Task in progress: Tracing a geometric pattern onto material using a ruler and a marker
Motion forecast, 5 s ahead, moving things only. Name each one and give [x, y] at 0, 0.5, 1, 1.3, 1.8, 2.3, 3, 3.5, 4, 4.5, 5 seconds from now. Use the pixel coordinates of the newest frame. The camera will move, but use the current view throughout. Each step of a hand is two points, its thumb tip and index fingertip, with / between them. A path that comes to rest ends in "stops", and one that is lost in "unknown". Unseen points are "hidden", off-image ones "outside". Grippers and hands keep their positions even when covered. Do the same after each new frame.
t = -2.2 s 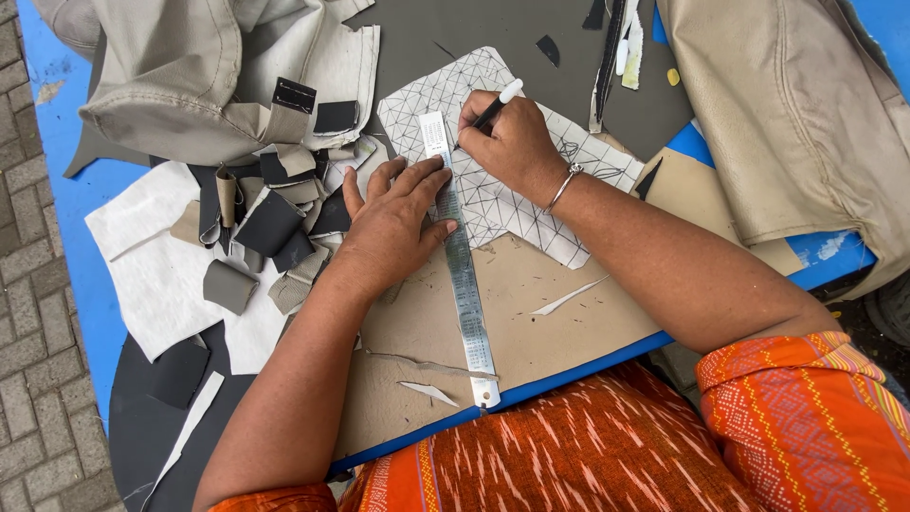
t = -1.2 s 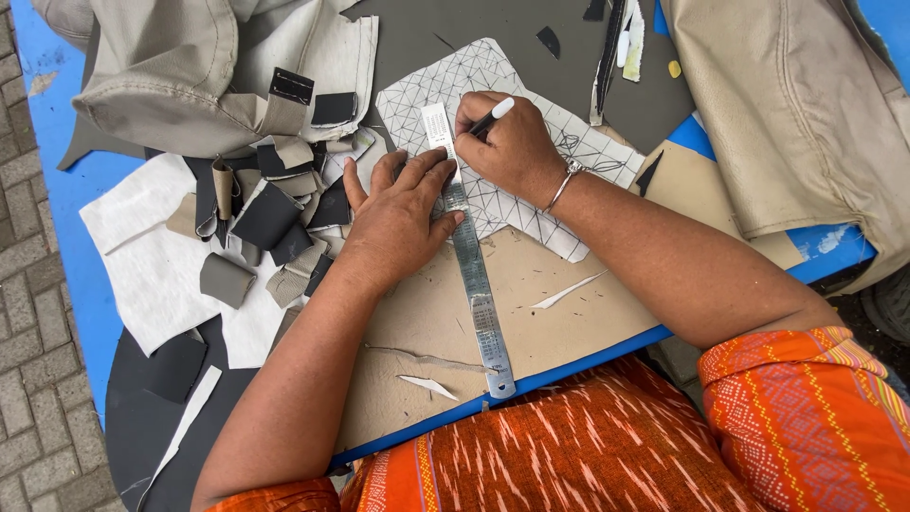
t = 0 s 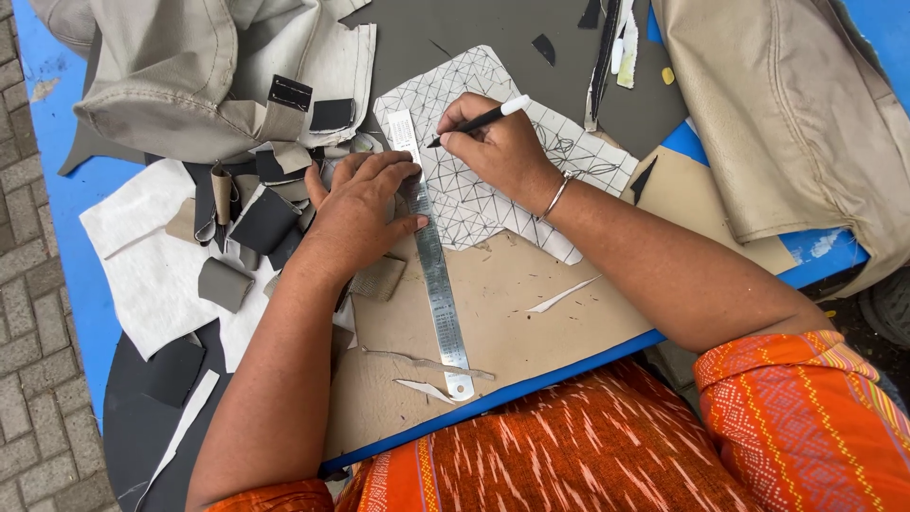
black marker with white cap: [478, 122] [466, 133] [455, 147] [458, 159] [478, 137] [515, 128] [524, 93] [540, 117] [505, 95] [519, 76] [527, 81]
steel ruler: [429, 256] [428, 256] [427, 257] [427, 258] [427, 258] [407, 264] [406, 273] [401, 282] stops
white sheet with petal and grid pattern: [562, 168] [562, 168] [562, 168] [562, 168] [562, 168] [528, 179] [516, 185] [493, 165] [435, 150] [413, 148] [396, 142]
left hand: [420, 223]/[416, 168] [420, 225]/[416, 169] [419, 225]/[414, 169] [418, 225]/[413, 169] [417, 225]/[414, 169] [399, 228]/[403, 178] [405, 205]/[398, 145] [435, 150]/[426, 142] [382, 167]/[371, 145] [380, 182]/[367, 143] [362, 185]/[345, 144]
right hand: [448, 136]/[442, 133] [436, 143]/[434, 138] [431, 154]/[430, 148] [432, 163]/[432, 157] [444, 148]/[443, 145] [495, 143]/[506, 91] [516, 94]/[497, 74] [496, 87]/[487, 81] [485, 111]/[480, 59] [489, 56]/[471, 44] [481, 79]/[476, 69]

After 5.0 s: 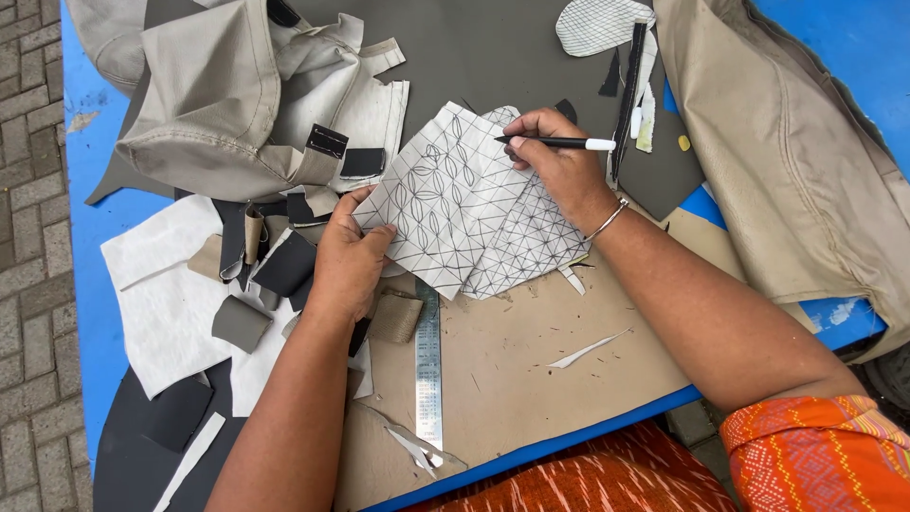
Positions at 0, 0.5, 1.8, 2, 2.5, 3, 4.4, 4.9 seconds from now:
black marker with white cap: [557, 142] [542, 155] [592, 113] [568, 134] [542, 175] [551, 152] [522, 165] [520, 169]
steel ruler: [428, 320] [428, 320] [396, 291] [388, 281] [469, 255] [495, 231] [493, 224] [497, 221]
white sheet with petal and grid pattern: [438, 196] [428, 199] [505, 146] [488, 152] [483, 171] [481, 166] [487, 156] [487, 156]
left hand: [391, 230]/[377, 190] [478, 265]/[457, 213] [384, 273]/[423, 234] [369, 260]/[403, 222] [433, 219]/[424, 185] [460, 220]/[455, 197] [497, 231]/[465, 195] [501, 226]/[466, 201]
right hand: [514, 139]/[509, 129] [498, 168]/[494, 163] [585, 118]/[574, 83] [553, 140]/[543, 115] [518, 161]/[515, 146] [516, 139]/[495, 142] [487, 189]/[485, 184] [486, 190]/[486, 187]

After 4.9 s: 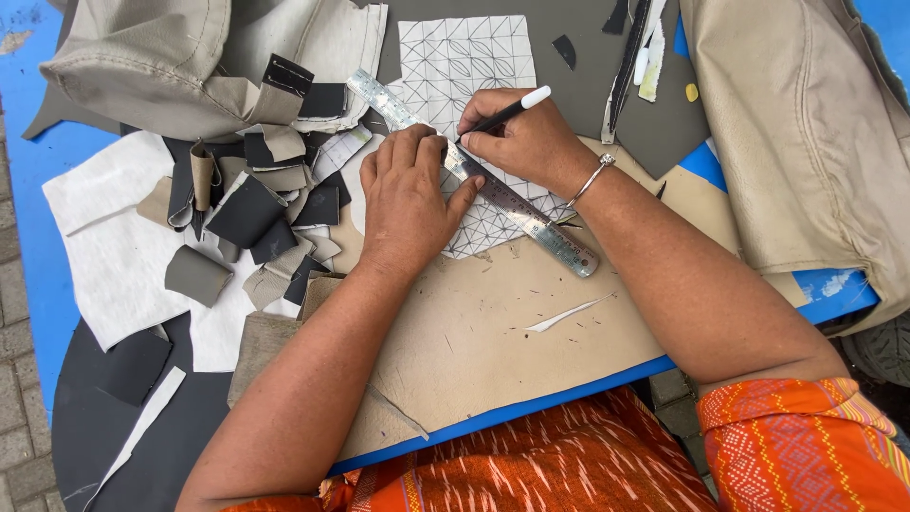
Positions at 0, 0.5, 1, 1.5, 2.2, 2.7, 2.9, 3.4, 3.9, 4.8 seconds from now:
black marker with white cap: [505, 115] [501, 118] [501, 120] [514, 111] [523, 103] [521, 104] [509, 116] [501, 126] [500, 130] [497, 135]
steel ruler: [473, 174] [474, 172] [473, 172] [474, 172] [474, 172] [459, 194] [458, 193] [461, 190] stops
left hand: [480, 180]/[443, 150] [480, 181]/[445, 151] [479, 182]/[445, 148] [480, 180]/[446, 145] [479, 180]/[445, 145] [463, 203]/[438, 160] [463, 204]/[437, 157] [467, 200]/[439, 156] stops
right hand: [466, 137]/[465, 134] [465, 136]/[466, 134] [466, 139]/[466, 137] [495, 151]/[491, 153] [505, 150]/[502, 155] [480, 143]/[479, 143] [473, 153]/[469, 150] stops

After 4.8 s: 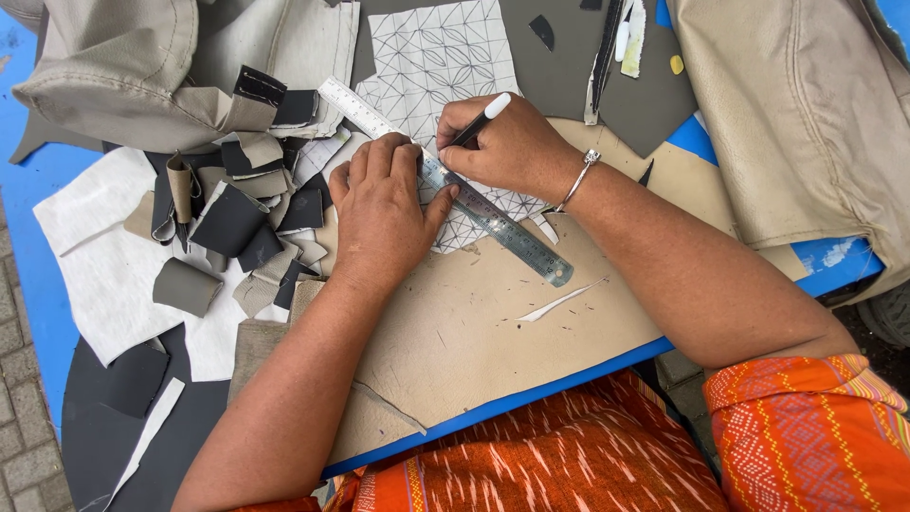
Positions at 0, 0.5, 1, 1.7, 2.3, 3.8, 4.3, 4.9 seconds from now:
black marker with white cap: [475, 125] [476, 119] [486, 104] [494, 90] [483, 106] [463, 140] [454, 145] [452, 150]
steel ruler: [446, 182] [446, 183] [445, 182] [444, 183] [426, 195] [440, 227] stops
left hand: [454, 191]/[416, 159] [454, 191]/[417, 156] [453, 190]/[417, 155] [449, 194]/[419, 149] [427, 204]/[396, 153] [439, 236]/[399, 169] [444, 238]/[400, 173] [451, 234]/[400, 173]
right hand: [451, 151]/[447, 149] [464, 163]/[461, 162] [460, 137]/[462, 140] [450, 115]/[455, 105] [444, 114]/[443, 98] [430, 152]/[425, 142] [428, 155]/[421, 145] [426, 156]/[421, 148]

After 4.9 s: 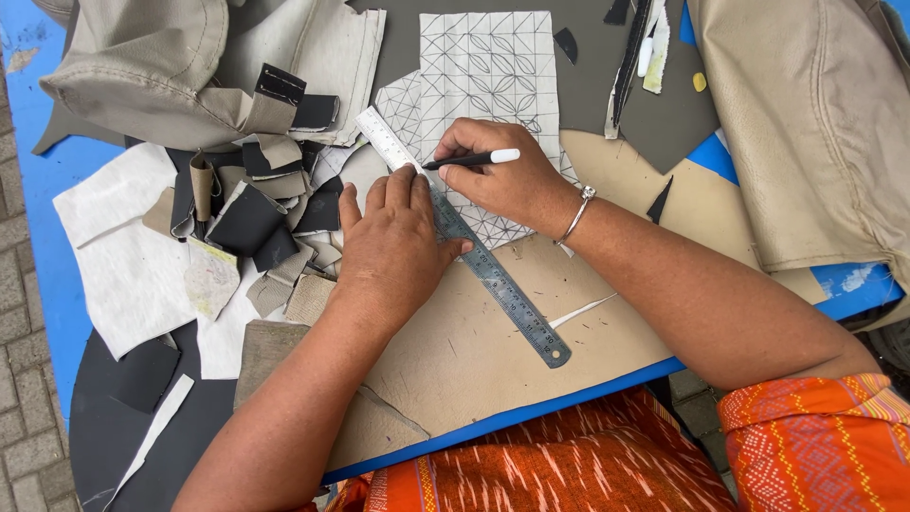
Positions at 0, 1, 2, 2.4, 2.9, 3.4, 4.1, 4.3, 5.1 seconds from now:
black marker with white cap: [472, 159] [480, 170] [485, 168] [484, 170] [517, 121] [566, 78] [604, 65] [582, 74] [535, 127]
steel ruler: [462, 236] [468, 237] [469, 235] [471, 234] [486, 245] [487, 244] [444, 277] [447, 279] [383, 293]
white sheet with petal and grid pattern: [488, 104] [488, 104] [488, 104] [488, 104] [488, 104] [488, 104] [488, 104] [478, 149] [458, 145]
left hand: [467, 243]/[418, 180] [474, 243]/[422, 182] [476, 241]/[421, 181] [476, 241]/[422, 182] [493, 255]/[450, 180] [492, 252]/[453, 176] [436, 269]/[418, 203] [489, 251]/[450, 181] [419, 235]/[440, 187]
right hand: [446, 165]/[441, 157] [456, 178]/[455, 175] [461, 175]/[463, 181] [461, 178]/[459, 181] [483, 124]/[483, 117] [523, 73]/[518, 58] [564, 52]/[545, 57] [543, 73]/[536, 69] [495, 119]/[481, 99]

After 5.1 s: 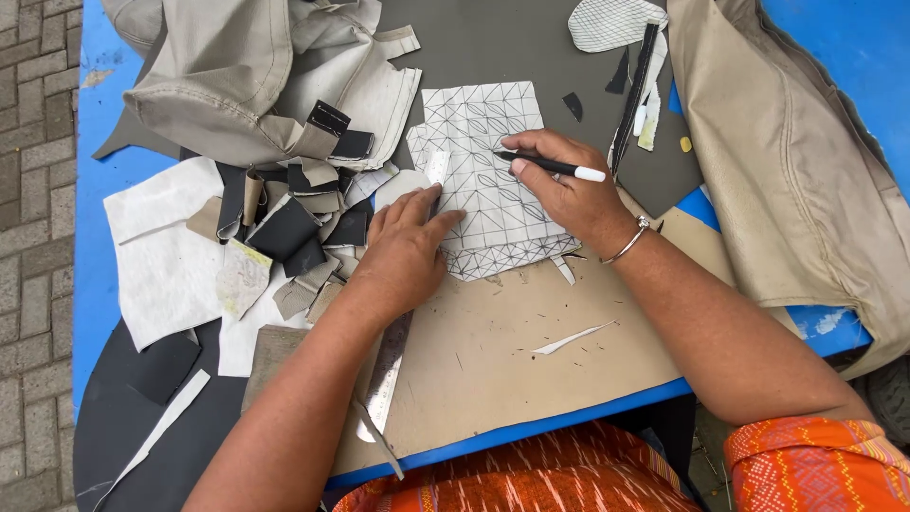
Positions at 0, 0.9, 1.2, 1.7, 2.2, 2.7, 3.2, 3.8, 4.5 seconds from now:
black marker with white cap: [549, 165] [526, 191] [523, 194] [524, 185] [531, 183] [522, 194] [532, 178] [526, 183] [531, 172]
left hand: [437, 255]/[459, 214] [469, 245]/[461, 207] [469, 244]/[461, 209] [469, 243]/[462, 208] [468, 244]/[461, 208] [469, 244]/[461, 208] [469, 245]/[461, 208] [465, 251]/[465, 217] [465, 252]/[465, 218]
right hand: [515, 156]/[505, 139] [492, 191]/[489, 185] [489, 198]/[487, 190] [496, 185]/[491, 179] [499, 182]/[495, 177] [491, 195]/[487, 191] [503, 176]/[499, 173] [494, 184]/[492, 176] [505, 172]/[500, 165]

